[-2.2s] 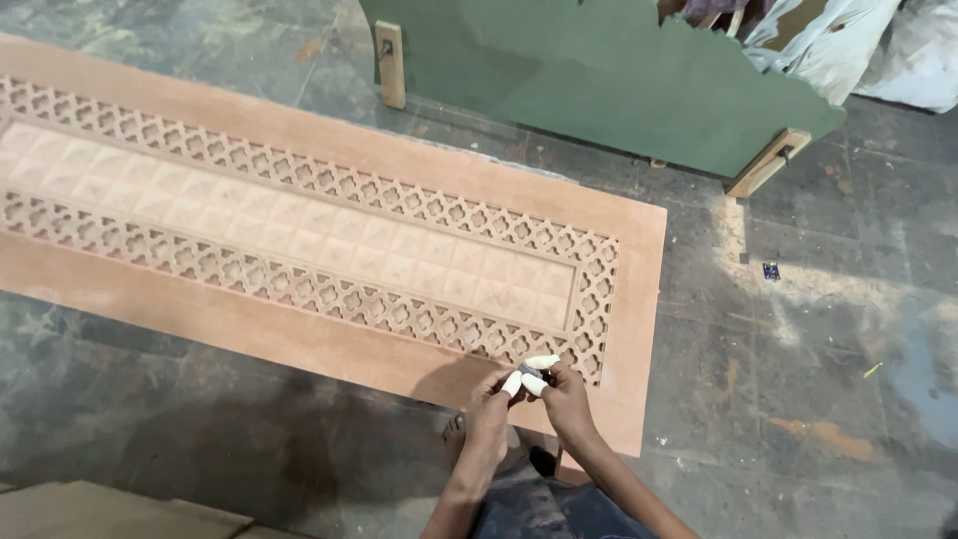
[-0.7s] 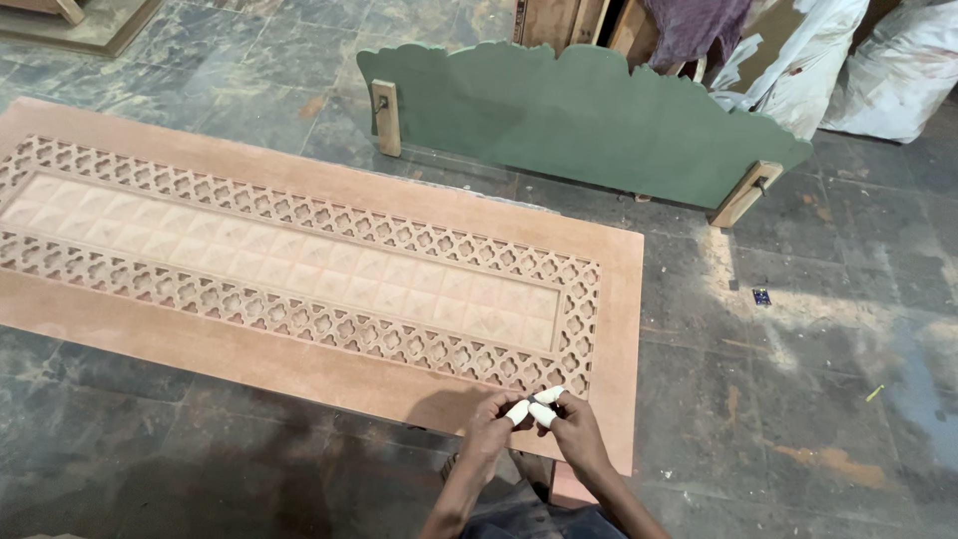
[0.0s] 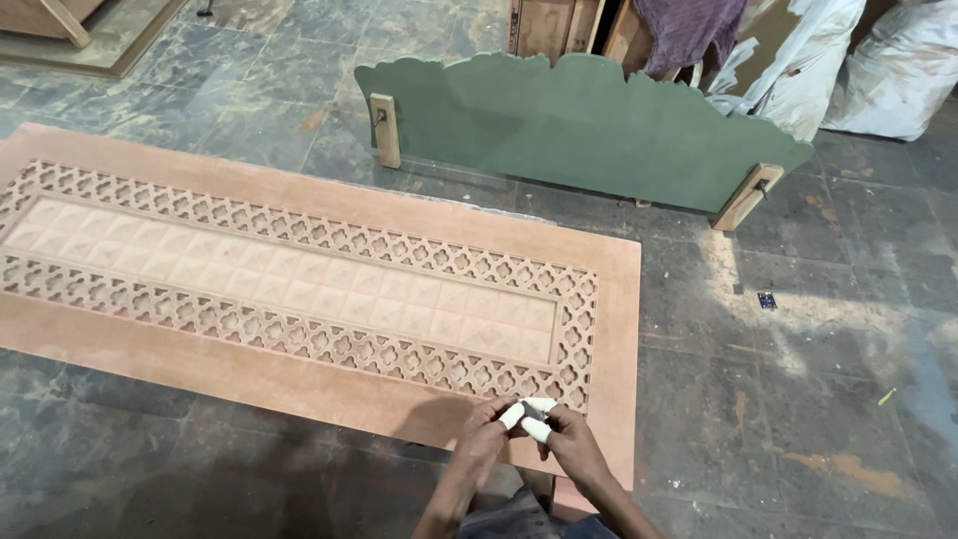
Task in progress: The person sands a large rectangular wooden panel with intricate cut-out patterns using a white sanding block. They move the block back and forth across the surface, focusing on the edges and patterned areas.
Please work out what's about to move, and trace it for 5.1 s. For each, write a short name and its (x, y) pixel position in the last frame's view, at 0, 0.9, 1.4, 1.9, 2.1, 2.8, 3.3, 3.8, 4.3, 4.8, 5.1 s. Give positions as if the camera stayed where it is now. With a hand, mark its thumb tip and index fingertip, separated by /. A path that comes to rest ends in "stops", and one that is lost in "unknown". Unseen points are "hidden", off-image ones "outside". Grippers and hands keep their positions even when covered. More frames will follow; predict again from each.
small folded piece of sandpaper: (528, 413) (538, 405) (537, 410) (538, 418) (539, 414) (540, 418) (542, 417) (542, 420) (554, 404) (501, 388) (503, 399)
left hand: (514, 415)/(526, 404) (527, 414)/(538, 408) (526, 415)/(535, 412) (525, 423)/(535, 415) (525, 418)/(534, 410) (522, 431)/(535, 417) (526, 428)/(536, 418) (526, 429)/(535, 420) (503, 423)/(504, 397) (449, 405)/(421, 390) (443, 397)/(424, 390)
right hand: (528, 423)/(522, 420) (542, 414)/(531, 412) (537, 415)/(531, 417) (544, 423)/(535, 423) (549, 419)/(539, 420) (542, 420)/(540, 420) (543, 420)/(541, 419) (548, 426)/(542, 421) (556, 410)/(549, 408) (506, 395)/(507, 392) (521, 408)/(514, 404)

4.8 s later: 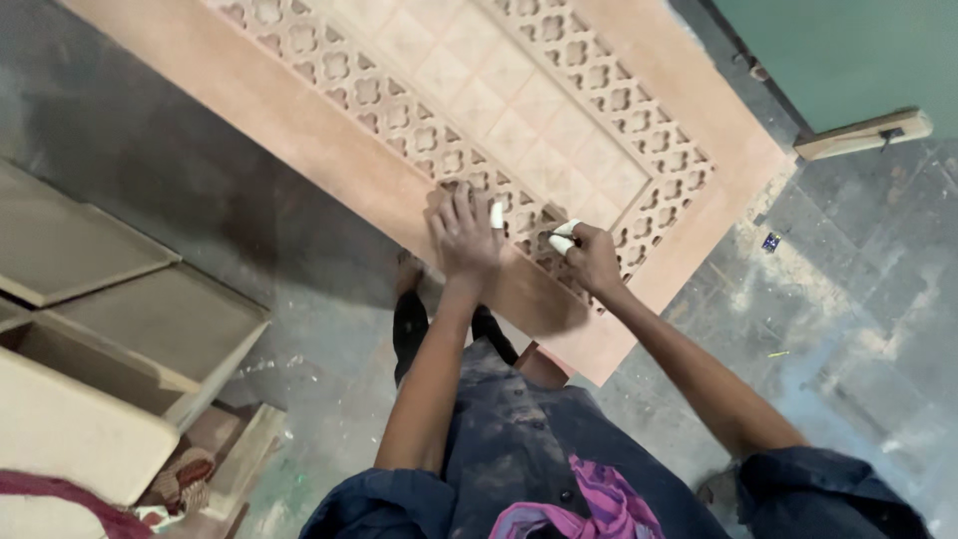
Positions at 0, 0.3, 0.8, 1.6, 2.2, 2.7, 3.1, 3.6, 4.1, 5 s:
small folded piece of sandpaper: (554, 235) (549, 245) (560, 244) (556, 242) (552, 243) (557, 254) (553, 235) (549, 236) (550, 237) (574, 241)
left hand: (495, 224)/(476, 191) (493, 211)/(476, 192) (493, 207)/(480, 183) (499, 206)/(489, 186) (503, 210)/(491, 188) (503, 219)/(493, 193) (506, 215)/(496, 191) (502, 216)/(495, 193) (515, 221)/(499, 192) (529, 217)/(514, 184)
right hand: (556, 246)/(557, 242) (563, 266)/(557, 258) (577, 261)/(572, 256) (562, 254)/(555, 240) (560, 257)/(554, 251) (558, 264)/(556, 254) (559, 248)/(556, 246) (561, 250)/(560, 246) (549, 251)/(549, 243) (590, 251)/(582, 242)

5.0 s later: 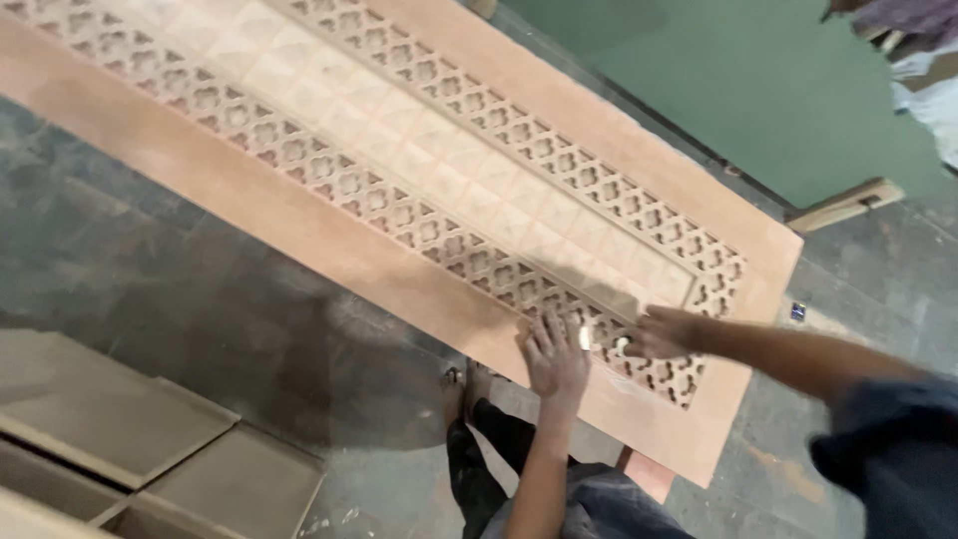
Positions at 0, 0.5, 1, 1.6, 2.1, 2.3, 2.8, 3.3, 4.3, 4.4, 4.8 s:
small folded piece of sandpaper: (623, 340) (617, 329) (613, 330) (611, 318) (610, 324) (606, 327) (633, 329) (610, 337) (671, 432) (675, 433) (682, 429)
left hand: (582, 335)/(559, 310) (580, 332)/(559, 310) (579, 325)/(560, 297) (578, 330)/(558, 294) (578, 331)/(557, 300) (574, 327)/(556, 300) (571, 329)/(551, 302) (574, 324)/(555, 306) (580, 326)/(567, 301) (587, 346)/(593, 309) (592, 357)/(604, 329)
right hand: (640, 346)/(630, 339) (641, 347)/(635, 343) (622, 344)/(614, 328) (617, 342)/(614, 333) (614, 340)/(614, 331) (607, 348)/(611, 334) (637, 339)/(630, 338) (613, 344)/(610, 344) (677, 448)/(671, 438) (679, 451)/(673, 443) (686, 446)/(678, 439)

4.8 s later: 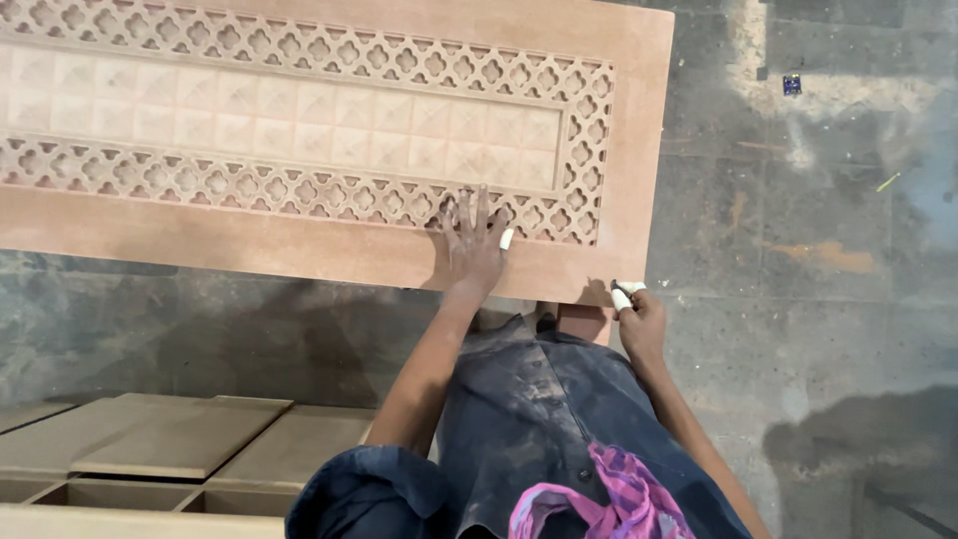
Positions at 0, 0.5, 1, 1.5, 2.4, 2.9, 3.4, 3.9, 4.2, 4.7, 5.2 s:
small folded piece of sandpaper: (617, 287) (612, 275) (528, 226) (492, 203) (509, 184) (541, 220) (539, 214) (534, 205) (533, 206) (524, 211) (520, 217)
left hand: (499, 244)/(502, 212) (507, 240)/(488, 210) (467, 226)/(428, 213) (472, 227)/(434, 203) (480, 231)/(441, 209) (527, 222)/(531, 217) (530, 213)/(536, 200) (523, 215)/(533, 195) (521, 209)/(529, 197) (509, 209)/(515, 204) (504, 215)/(504, 205)
right hand: (623, 302)/(616, 298) (619, 287)/(613, 280) (543, 238)/(536, 228) (488, 219)/(498, 208) (521, 185)/(509, 176) (545, 227)/(539, 219) (544, 225)/(540, 213) (545, 219)/(538, 206) (542, 216)/(539, 209) (545, 216)/(542, 204) (560, 213)/(559, 208)

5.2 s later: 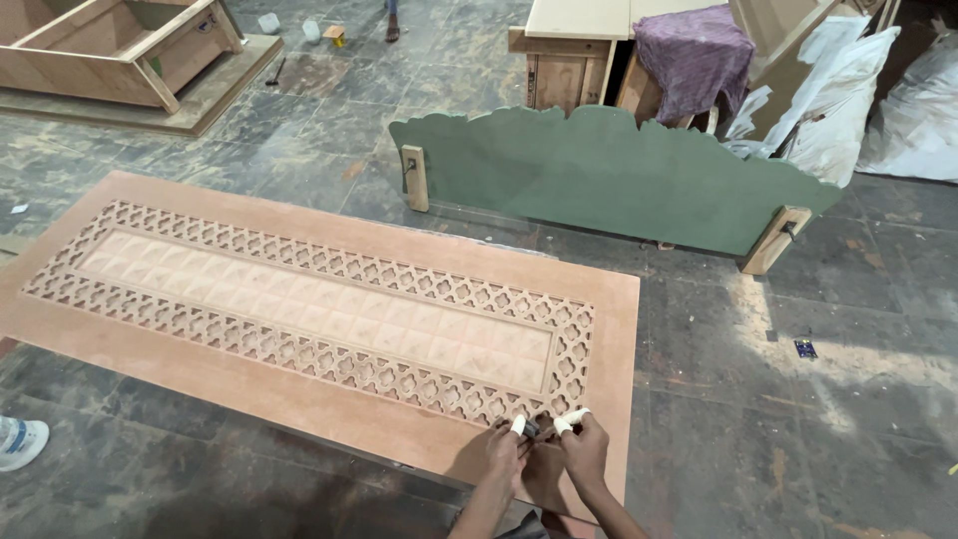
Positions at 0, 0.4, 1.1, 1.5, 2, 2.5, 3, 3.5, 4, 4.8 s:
small folded piece of sandpaper: (533, 430) (556, 430) (563, 474) (573, 490) (596, 514) (662, 474) (713, 436) (700, 440) (638, 451) (513, 427)
left hand: (519, 426)/(520, 418) (545, 435)/(547, 420) (557, 474)/(560, 457) (565, 489)/(568, 480) (587, 515)/(589, 502) (646, 470)/(646, 467) (707, 443)/(700, 431) (696, 446)/(692, 434) (638, 471)/(616, 461) (541, 462)/(516, 467)
right hand: (563, 426)/(563, 420) (564, 436)/(567, 413) (573, 480)/(563, 476) (579, 494)/(573, 494) (609, 523)/(598, 509) (669, 470)/(658, 449) (722, 438)/(712, 433) (707, 444)/(704, 442) (648, 446)/(646, 447) (522, 423)/(518, 429)

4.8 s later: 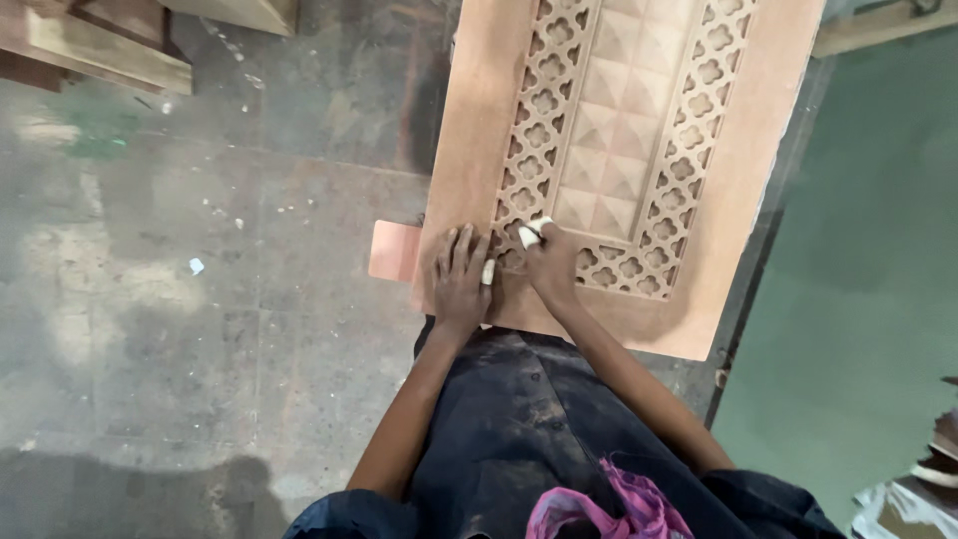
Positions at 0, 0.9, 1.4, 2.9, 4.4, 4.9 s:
small folded piece of sandpaper: (528, 229) (571, 196) (575, 196) (572, 183) (586, 138) (594, 143)
left hand: (491, 264)/(484, 235) (536, 219)/(528, 186) (534, 211)/(530, 174) (537, 205)/(537, 165) (547, 168)/(544, 127) (552, 174)/(548, 129)
right hand: (533, 241)/(526, 236) (579, 213)/(568, 198) (582, 194)/(579, 188) (594, 198)/(585, 189) (602, 156)/(590, 141) (617, 170)/(602, 153)

